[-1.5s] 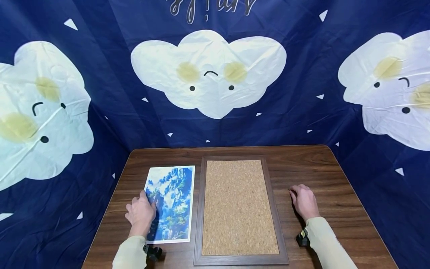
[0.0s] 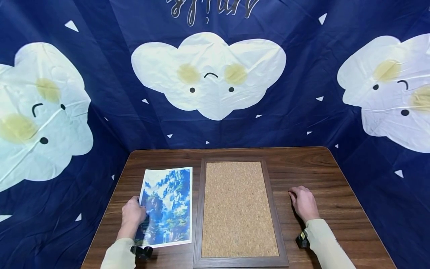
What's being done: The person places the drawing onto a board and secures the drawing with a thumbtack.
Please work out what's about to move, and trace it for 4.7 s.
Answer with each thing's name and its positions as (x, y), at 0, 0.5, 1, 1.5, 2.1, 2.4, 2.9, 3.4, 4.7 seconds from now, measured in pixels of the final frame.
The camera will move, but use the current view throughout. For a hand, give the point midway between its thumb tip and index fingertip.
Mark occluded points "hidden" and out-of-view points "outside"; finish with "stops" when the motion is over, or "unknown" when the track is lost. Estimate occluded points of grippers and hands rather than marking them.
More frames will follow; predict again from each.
blue landscape drawing: (165, 205) (165, 206) (165, 205) (166, 205) (169, 205) (173, 206) (179, 206) (185, 207) (197, 208)
left hand: (133, 203) (132, 202) (132, 202) (133, 202) (137, 203) (141, 203) (147, 204) (154, 205) (166, 204)

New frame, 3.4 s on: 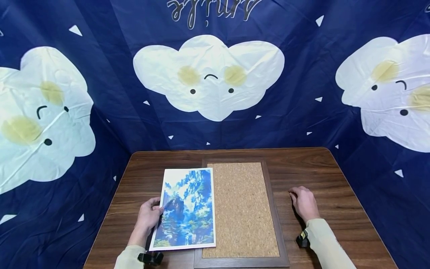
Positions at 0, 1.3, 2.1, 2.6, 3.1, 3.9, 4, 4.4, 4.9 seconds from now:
blue landscape drawing: (186, 207) (198, 208) (203, 208) (207, 208) (212, 208) (217, 208) (217, 208) (219, 209) (224, 209)
left hand: (155, 205) (167, 205) (172, 203) (177, 203) (181, 203) (186, 203) (186, 203) (188, 203) (193, 203)

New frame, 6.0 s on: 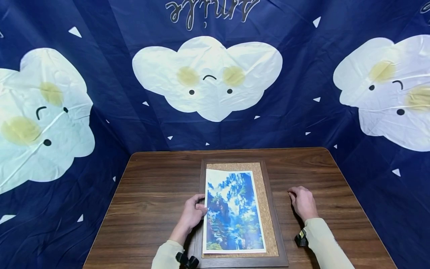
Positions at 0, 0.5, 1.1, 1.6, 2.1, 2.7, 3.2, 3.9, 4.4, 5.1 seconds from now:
red thumbtack: (289, 192) (289, 192) (289, 191) (289, 192) (288, 192) (288, 192) (289, 192) (285, 190) (270, 182) (252, 177)
right hand: (285, 193) (285, 193) (284, 193) (284, 193) (285, 193) (285, 193) (285, 193) (281, 190) (266, 182) (247, 178)

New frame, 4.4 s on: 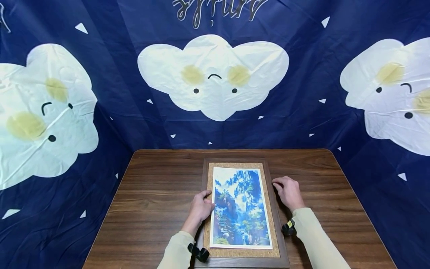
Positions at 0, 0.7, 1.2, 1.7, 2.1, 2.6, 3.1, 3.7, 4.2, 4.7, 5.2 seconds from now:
red thumbtack: (273, 182) (255, 177) (251, 176) (249, 176) (245, 174) (244, 173) (243, 172) (241, 172) stops
right hand: (268, 183) (249, 178) (245, 178) (242, 177) (240, 175) (238, 174) (237, 173) stops

